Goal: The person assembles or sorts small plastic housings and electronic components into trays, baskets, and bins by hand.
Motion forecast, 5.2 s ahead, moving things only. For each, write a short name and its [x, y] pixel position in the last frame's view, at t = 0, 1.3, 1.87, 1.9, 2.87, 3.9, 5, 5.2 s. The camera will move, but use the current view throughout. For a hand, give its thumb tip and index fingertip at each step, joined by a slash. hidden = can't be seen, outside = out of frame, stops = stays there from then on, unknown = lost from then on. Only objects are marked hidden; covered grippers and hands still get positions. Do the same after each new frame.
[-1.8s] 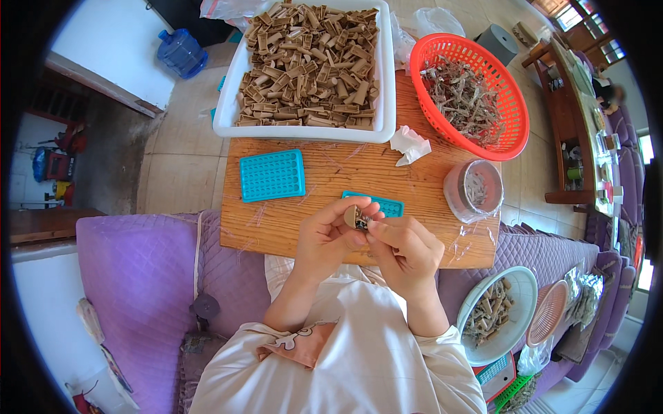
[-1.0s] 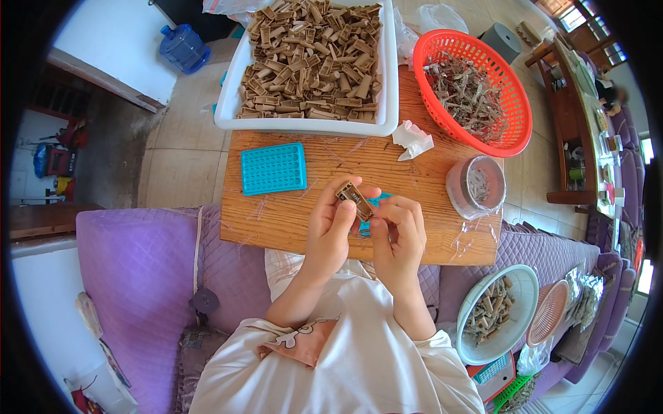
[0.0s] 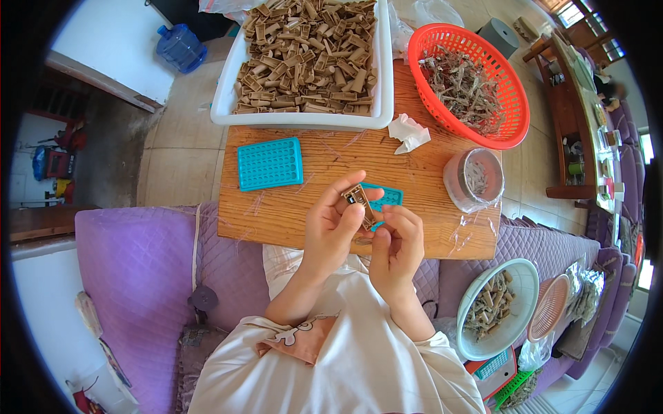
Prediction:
brown plastic housing half: [359, 206] [347, 192] [327, 205] [327, 205] [320, 232] [338, 227] [329, 226] [332, 224]
small LED module with wire bundle: [354, 199] [349, 194] [327, 198] [326, 198] [320, 223] [339, 227] [329, 222] [332, 224]
silver button battery: hidden hidden [352, 219] [352, 219] [318, 226] hidden hidden hidden
left hand: [359, 204]/[359, 175] [352, 198]/[351, 175] [326, 202]/[329, 185] [326, 202]/[329, 185] [319, 224]/[327, 213] [339, 235]/[346, 219] [330, 229]/[335, 214] [333, 231]/[339, 214]
right hand: [378, 228]/[385, 216] [355, 198]/[364, 178] [357, 226]/[360, 217] [357, 226]/[360, 217] [359, 210]/[361, 201] [347, 232]/[350, 229] [352, 221]/[353, 211] [343, 227]/[345, 219]

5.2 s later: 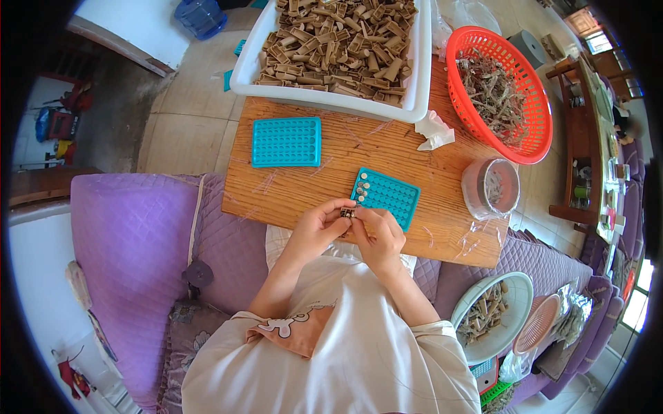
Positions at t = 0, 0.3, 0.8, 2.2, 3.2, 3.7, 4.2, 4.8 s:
brown plastic housing half: [347, 214] [344, 215] [350, 214] [320, 197] [358, 218] [358, 228] [363, 222] [373, 216]
brown plastic housing cover: hidden hidden hidden [374, 40] [374, 221] [374, 228] [375, 223] [381, 216]
left hand: [347, 221]/[355, 204] [343, 222]/[350, 207] [346, 223]/[353, 212] [323, 192]/[328, 180] [360, 231]/[363, 197] [363, 242]/[364, 209] [367, 236]/[370, 204] [383, 231]/[386, 206]
right hand: [358, 218]/[363, 211] [354, 220]/[355, 216] [355, 222]/[353, 193] [382, 48]/[380, 39] [370, 233]/[380, 213] [361, 239]/[373, 221] [364, 237]/[375, 219] [356, 226]/[358, 219]

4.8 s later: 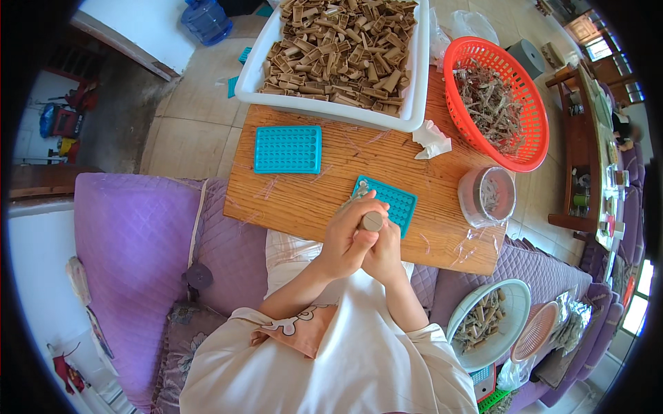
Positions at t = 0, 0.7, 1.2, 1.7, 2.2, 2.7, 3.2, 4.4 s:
brown plastic housing half: [369, 221] [391, 247] [381, 226] [376, 223] [382, 218] [393, 222] [377, 215] [381, 223]
brown plastic housing cover: [377, 221] [396, 247] [385, 228] [379, 223] [385, 219] [396, 222] [380, 215] [384, 223]
left hand: [378, 235]/[382, 211] [401, 261]/[407, 240] [377, 231]/[399, 223] [352, 199]/[383, 211] [361, 206]/[394, 207] [388, 212]/[405, 209] [363, 201]/[387, 201] [368, 204]/[394, 208]
right hand: [353, 231]/[355, 225] [368, 252]/[378, 243] [369, 244]/[379, 236] [372, 238]/[387, 245] [385, 234]/[384, 239] [419, 232]/[414, 225] [496, 192]/[491, 186] [415, 209]/[416, 204]

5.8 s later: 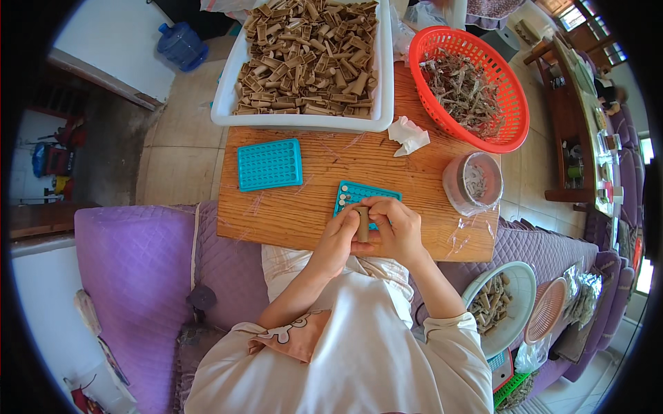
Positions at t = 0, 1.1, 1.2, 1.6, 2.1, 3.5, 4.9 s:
brown plastic housing half: [363, 224] [386, 243] [386, 245] hidden hidden hidden hidden
brown plastic housing cover: [365, 224] [389, 243] [389, 245] hidden hidden hidden hidden
small clear plastic tab: [364, 208] [382, 237] [381, 240] hidden hidden hidden hidden
small LED module with wire bundle: hidden hidden hidden hidden hidden [496, 115] [369, 212]
left hand: [351, 208]/[369, 207] [403, 266]/[403, 226] [403, 259]/[404, 226] [411, 270]/[414, 245] [382, 199]/[389, 188] [319, 66]/[328, 61] [368, 223]/[371, 192]
right hand: [373, 211]/[375, 213] [391, 253]/[373, 232] [394, 210]/[378, 213] [500, 274]/[496, 264] [520, 224]/[522, 217] [501, 118]/[505, 114] [373, 222]/[375, 214]

